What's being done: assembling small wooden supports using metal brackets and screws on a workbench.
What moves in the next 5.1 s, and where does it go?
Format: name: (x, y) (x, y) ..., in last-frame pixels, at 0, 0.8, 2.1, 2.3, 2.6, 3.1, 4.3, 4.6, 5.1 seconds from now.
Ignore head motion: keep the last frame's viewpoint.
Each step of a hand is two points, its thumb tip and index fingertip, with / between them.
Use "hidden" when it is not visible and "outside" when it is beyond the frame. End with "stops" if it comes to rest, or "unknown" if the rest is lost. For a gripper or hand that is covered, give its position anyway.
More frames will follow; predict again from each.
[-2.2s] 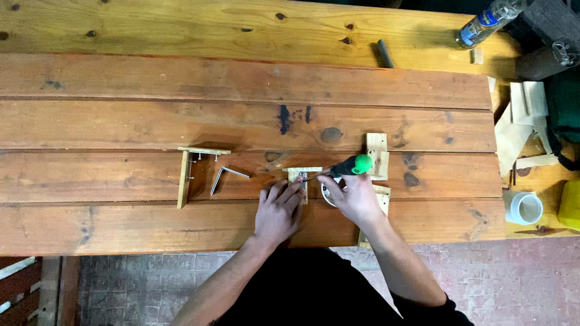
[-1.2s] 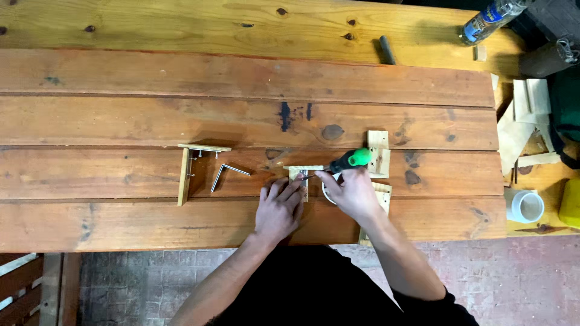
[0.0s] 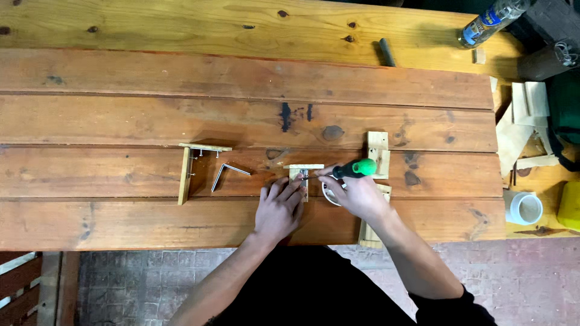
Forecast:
green and black screwdriver: (340, 172) (334, 178) (315, 180) (320, 177) stops
wooden support with long arm: (304, 172) (303, 173) (303, 171) (303, 171) (301, 173) (318, 171) (250, 172) (233, 164) (230, 157)
left hand: (300, 200)/(305, 192) (299, 199)/(304, 190) (302, 199)/(301, 188) (303, 203)/(299, 193) (313, 207)/(285, 184) (299, 205)/(287, 191) (221, 205)/(212, 188) (208, 194)/(199, 178) (203, 186)/(198, 173)
right hand: (319, 176)/(317, 171) (315, 178)/(316, 177) (315, 203)/(320, 195) (313, 190)/(325, 184) (304, 176)/(312, 143) (344, 180)/(348, 168) (285, 179)/(279, 169) (265, 167)/(260, 158) (262, 159)/(257, 151)

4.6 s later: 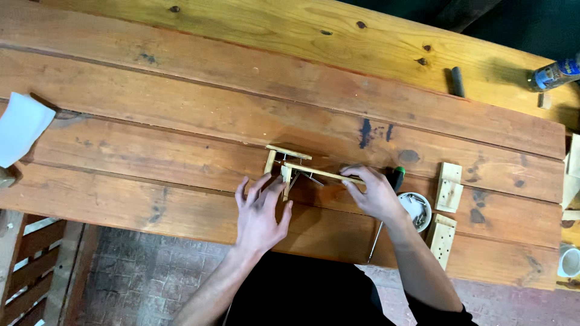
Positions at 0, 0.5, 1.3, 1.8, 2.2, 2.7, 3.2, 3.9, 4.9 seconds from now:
small wooden block: (449, 195) (449, 195) (449, 195) (449, 195) (449, 195) (455, 208) (433, 243) (398, 229) (371, 208)
wooden plank with many holes: (440, 240) (440, 240) (440, 240) (440, 240) (440, 240) (440, 240) (442, 256) (410, 248) (353, 205)
left hand: (292, 201)/(287, 184) (286, 191)/(285, 178) (291, 195)/(291, 179) (372, 220)/(379, 204) (451, 236)/(451, 215) (467, 228)/(462, 208) (450, 265)/(445, 248) (413, 263)/(410, 239) (386, 245)/(379, 213)
right hand: (345, 181)/(343, 172) (342, 173)/(340, 164) (339, 175)/(340, 160) (400, 205)/(410, 193) (469, 227)/(483, 220) (474, 231)/(482, 225) (458, 261)/(461, 256) (429, 256)/(432, 249) (390, 232)/(394, 221)

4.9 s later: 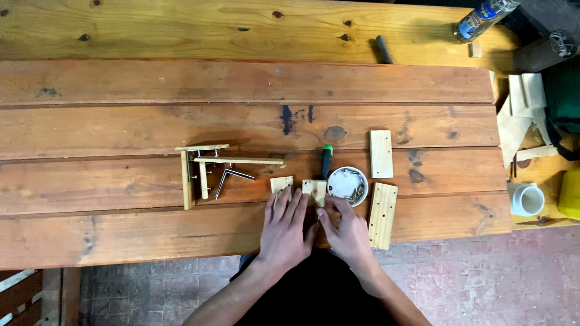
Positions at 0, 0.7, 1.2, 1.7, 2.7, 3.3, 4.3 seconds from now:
small wooden block: (314, 192) (298, 193) (302, 188) (303, 193) (303, 193) (303, 193) (311, 203)
wooden plank with many holes: (282, 194) (272, 207) (272, 207) (272, 207) (285, 196) (286, 203) (284, 202)
metal L-bracket: (227, 172) (227, 172) (230, 183) (231, 194) (311, 200) (295, 200) (294, 199)
metal L-bracket: (226, 169) (226, 169) (232, 180) (225, 178) stops
left hand: (317, 225)/(305, 195) (235, 202)/(221, 185) (234, 205)/(225, 210) (229, 203)/(228, 205) (300, 213)/(297, 196) (296, 220)/(285, 202) (295, 217)/(294, 200)
right hand: (320, 212)/(324, 200) (293, 197)/(297, 192) (262, 202)/(262, 195) (287, 192)/(285, 189) (316, 189)/(315, 186) (297, 184)/(297, 183) (306, 210)/(305, 186)

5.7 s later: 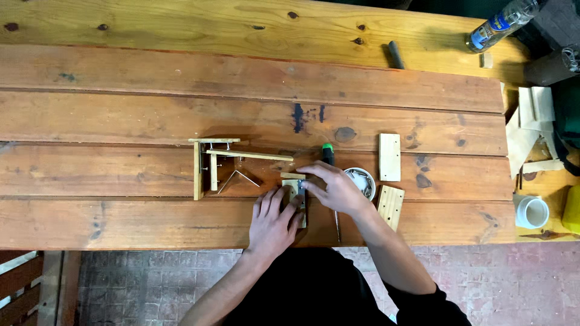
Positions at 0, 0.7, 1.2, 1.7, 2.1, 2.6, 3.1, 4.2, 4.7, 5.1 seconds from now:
small wooden block: (293, 176) (310, 171) (320, 184) (319, 198) (319, 199) (320, 202) (322, 204) (319, 205) (312, 199) (314, 195)
wooden plank with many holes: (294, 198) (305, 203) (305, 203) (305, 203) (305, 203) (305, 203) (305, 203) (299, 191) (278, 183) (280, 184)
metal L-bracket: (302, 196) (309, 190) (306, 186) (311, 194) (312, 194) (313, 195) (313, 198) (310, 200) (308, 191) (311, 192)
left hand: (302, 212)/(301, 197) (304, 205)/(297, 181) (302, 184)/(301, 172) (311, 189)/(310, 176) (311, 196)/(309, 184) (313, 203)/(309, 188) (312, 206)/(311, 190) (302, 207)/(302, 191) (285, 202)/(287, 196) (294, 205)/(289, 196)
right hand: (305, 183)/(298, 171) (319, 174)/(319, 167) (316, 195)/(317, 192) (317, 195)/(318, 182) (319, 191)/(321, 175) (315, 186)/(314, 178) (318, 186)/(316, 179) (314, 191)/(310, 182) (307, 186)/(309, 179) (310, 185)/(314, 178)

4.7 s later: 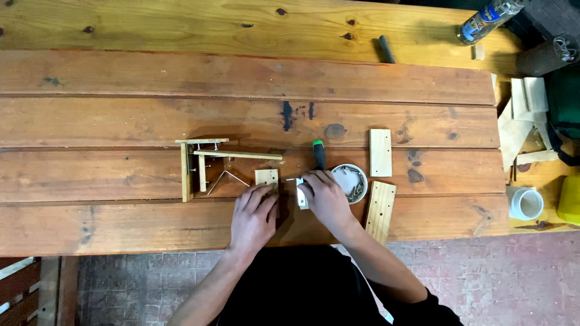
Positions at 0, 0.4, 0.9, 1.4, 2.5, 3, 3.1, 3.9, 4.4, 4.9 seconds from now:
green and black screwdriver: (322, 168) (322, 168) (322, 168) (322, 168) (322, 168) (322, 168) (322, 168) (341, 169) (353, 202) (343, 202)
small wooden block: (305, 197) (307, 194) (314, 194) stops
left hand: (277, 202)/(279, 195) (286, 205)/(281, 196) (306, 207)/(302, 198) (313, 204)/(314, 197) (305, 201)/(307, 196) (309, 200)/(308, 195) stops
right hand: (299, 185)/(300, 178) (301, 184)/(306, 177) (352, 184)/(351, 183) (353, 197)/(352, 195) (311, 194)/(310, 193) (312, 197)/(315, 195) (315, 195)/(316, 193) (341, 166)/(346, 166) (347, 206)/(351, 200) (330, 208)/(332, 193)

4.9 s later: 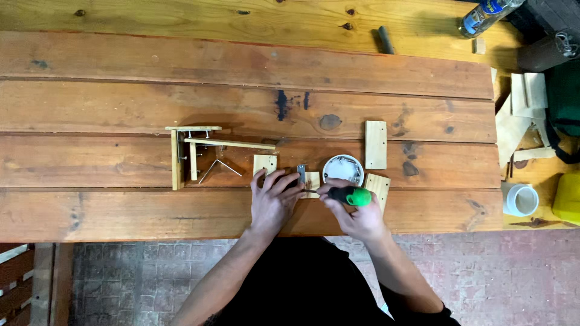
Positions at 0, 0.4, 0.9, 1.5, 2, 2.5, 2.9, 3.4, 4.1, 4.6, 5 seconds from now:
green and black screwdriver: (335, 194) (335, 196) (331, 197) (329, 195) (332, 175) (322, 171) stops
right hand: (322, 199)/(324, 185) (319, 195)/(320, 191) (311, 197)/(319, 195) (310, 194)/(316, 192) (312, 182)/(320, 180) (319, 187)/(327, 187) (331, 188)/(337, 188) (353, 185)/(348, 183) (348, 187)/(341, 187) (317, 178)/(317, 177) (305, 175)/(305, 176)

